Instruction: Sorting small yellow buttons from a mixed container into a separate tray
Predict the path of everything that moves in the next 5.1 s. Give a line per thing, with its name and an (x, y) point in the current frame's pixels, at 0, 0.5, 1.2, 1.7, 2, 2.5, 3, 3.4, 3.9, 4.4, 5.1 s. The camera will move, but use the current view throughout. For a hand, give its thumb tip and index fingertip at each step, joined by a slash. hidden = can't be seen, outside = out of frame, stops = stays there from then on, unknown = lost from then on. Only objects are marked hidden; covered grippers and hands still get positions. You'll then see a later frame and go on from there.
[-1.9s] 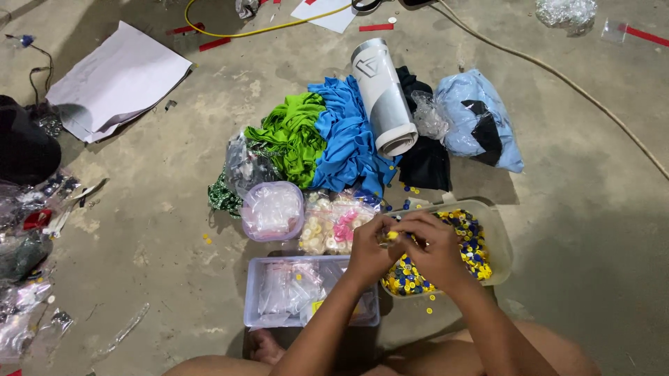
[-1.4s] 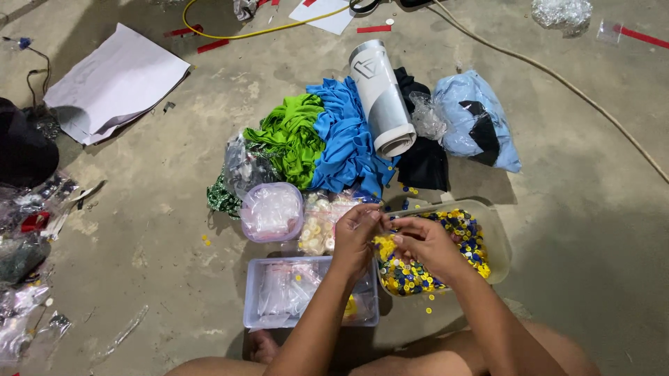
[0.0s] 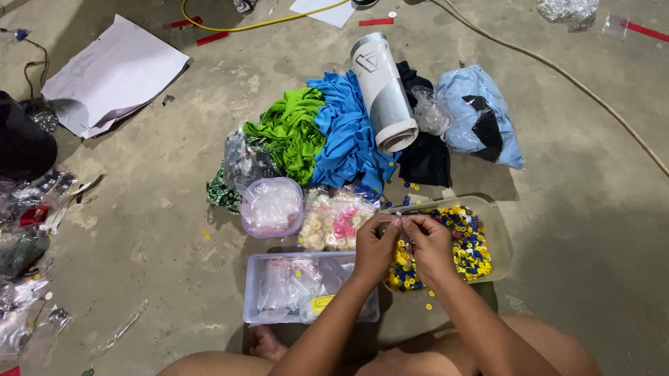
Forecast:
small clear bag of yellow buttons: (400, 240) (400, 242) (397, 222) (392, 225) (389, 225) (380, 224) (359, 218) (370, 216) (384, 212) (363, 229) (363, 229)
small clear zip bag: hidden hidden hidden hidden hidden hidden hidden hidden hidden (423, 245) (399, 244)
left hand: (397, 218)/(402, 219) (390, 219)/(391, 232) (394, 224)/(386, 219) (394, 224)/(383, 219) (394, 226)/(384, 224) (386, 218)/(371, 230) (362, 224)/(349, 213) (356, 226)/(348, 222) (384, 213)/(374, 220) (425, 233)/(414, 260) (394, 226)/(393, 236)
right hand: (402, 218)/(399, 219) (404, 216)/(402, 220) (396, 230)/(395, 225) (394, 233)/(393, 229) (390, 230)/(391, 224) (388, 232)/(392, 224) (402, 231)/(401, 227) (386, 268)/(387, 268) (402, 268)/(401, 266) (436, 243)/(434, 232) (422, 242)/(411, 230)

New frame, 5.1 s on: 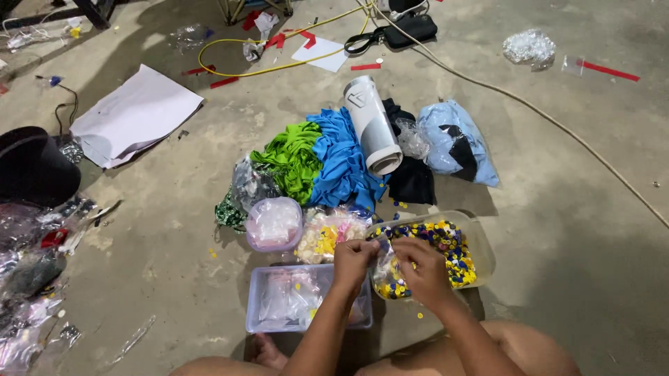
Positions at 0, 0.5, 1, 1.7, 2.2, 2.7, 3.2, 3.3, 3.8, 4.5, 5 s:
small clear zip bag: (383, 259) (379, 263) (386, 265) (382, 261) (388, 264) (382, 261) (373, 249) (375, 250) (382, 255) (360, 234) (365, 237)
left hand: (378, 243)/(378, 253) (383, 244)/(381, 249) (382, 246)/(380, 239) (387, 254)/(375, 245) (398, 277)/(400, 249) (394, 272)/(390, 258) (388, 254)/(377, 242) (393, 258)/(381, 249) (388, 265)/(389, 257) (376, 235)/(359, 218) (387, 246)/(366, 221)
right hand: (403, 256)/(392, 246) (385, 251)/(385, 241) (392, 244)/(392, 236) (389, 247)/(381, 245) (392, 255)/(390, 264) (399, 270)/(372, 257) (415, 245)/(409, 240) (403, 243)/(396, 238) (391, 263)/(377, 266) (392, 271)/(388, 264) (402, 245)/(398, 245)

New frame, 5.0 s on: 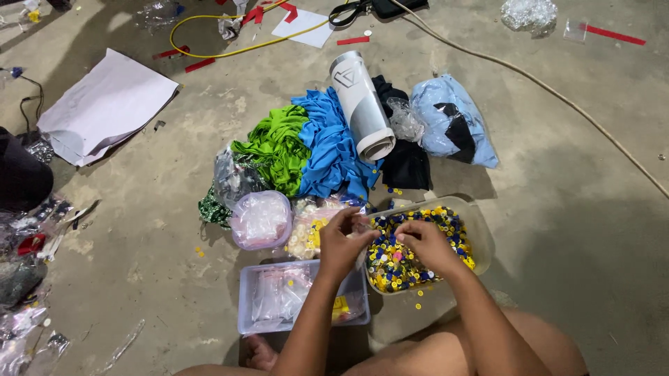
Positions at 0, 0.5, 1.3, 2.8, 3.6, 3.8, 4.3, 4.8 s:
small clear zip bag: (361, 227) (382, 239) (383, 239) (368, 228) (374, 226) (375, 228) (358, 225) (365, 229)
left hand: (383, 236)/(362, 210) (400, 249)/(385, 216) (402, 251)/(389, 216) (389, 238)/(370, 208) (396, 236)/(362, 202) (394, 234)/(379, 214) (377, 224)/(361, 212) (383, 236)/(369, 223)
right hand: (399, 235)/(394, 234) (398, 225)/(394, 224) (405, 226)/(402, 221) (411, 229)/(414, 217) (386, 227)/(383, 240) (385, 229)/(380, 239) (377, 255)/(376, 249) (390, 233)/(389, 227)

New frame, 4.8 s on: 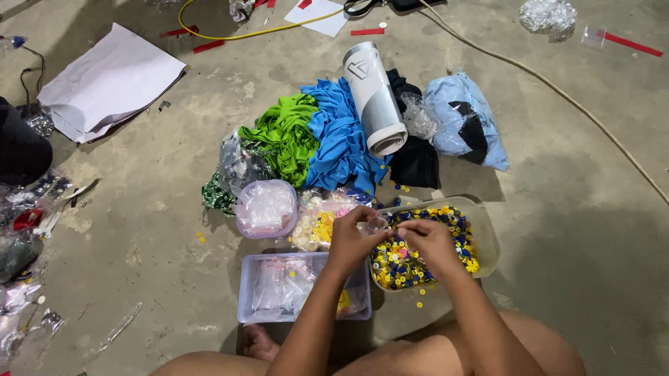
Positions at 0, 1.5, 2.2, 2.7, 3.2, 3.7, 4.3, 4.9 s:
small clear zip bag: (374, 226) (370, 223) (376, 226) (392, 239) (398, 245) (371, 222) (373, 222) (387, 233)
left hand: (392, 233)/(378, 219) (387, 226)/(374, 213) (390, 234)/(379, 221) (409, 240)/(398, 234) (416, 247)/(407, 239) (389, 223)/(374, 211) (390, 223)/(376, 213) (402, 244)/(392, 224)
right hand: (397, 230)/(396, 224) (383, 248)/(382, 242) (411, 223)/(410, 218) (406, 231)/(407, 229) (407, 232)/(411, 234) (416, 230)/(415, 226) (391, 250)/(393, 252) (404, 229)/(403, 226)

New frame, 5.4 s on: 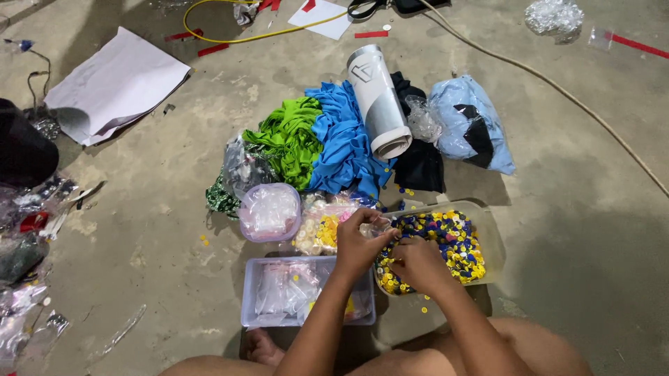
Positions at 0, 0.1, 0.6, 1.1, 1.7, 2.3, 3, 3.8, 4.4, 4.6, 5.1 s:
right hand: (393, 262)/(393, 260) (392, 267)/(395, 263) (403, 256)/(401, 263) (387, 259)/(393, 253) (404, 244)/(398, 242) (432, 224)/(431, 220) (418, 238)/(412, 233) (424, 231)/(420, 225) (413, 245)/(409, 243) (418, 245)/(412, 243) (423, 241)/(416, 240)

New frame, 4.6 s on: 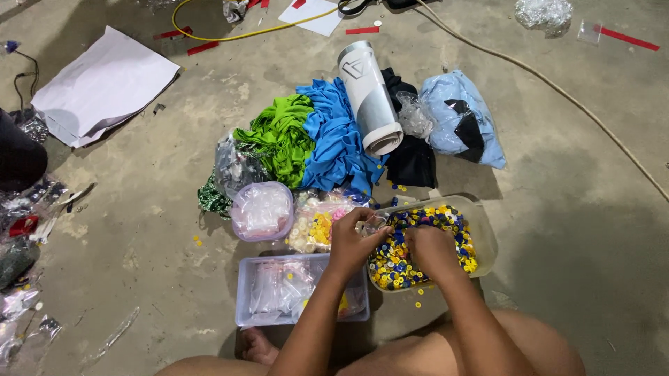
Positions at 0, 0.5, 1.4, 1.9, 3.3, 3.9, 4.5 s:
small clear zip bag: (373, 225) (372, 224) (372, 224) (373, 224) (381, 227) (373, 227) (394, 237)
left hand: (388, 230)/(376, 218) (387, 228)/(376, 218) (387, 228)/(375, 217) (388, 228)/(376, 219) (394, 235)/(385, 221) (390, 231)/(379, 221) (409, 243)/(400, 230)
right hand: (411, 242)/(405, 240) (416, 238)/(409, 236) (409, 245)/(407, 242) (410, 242)/(405, 240) (421, 238)/(417, 234) (414, 230)/(411, 226) (412, 230)/(410, 222)

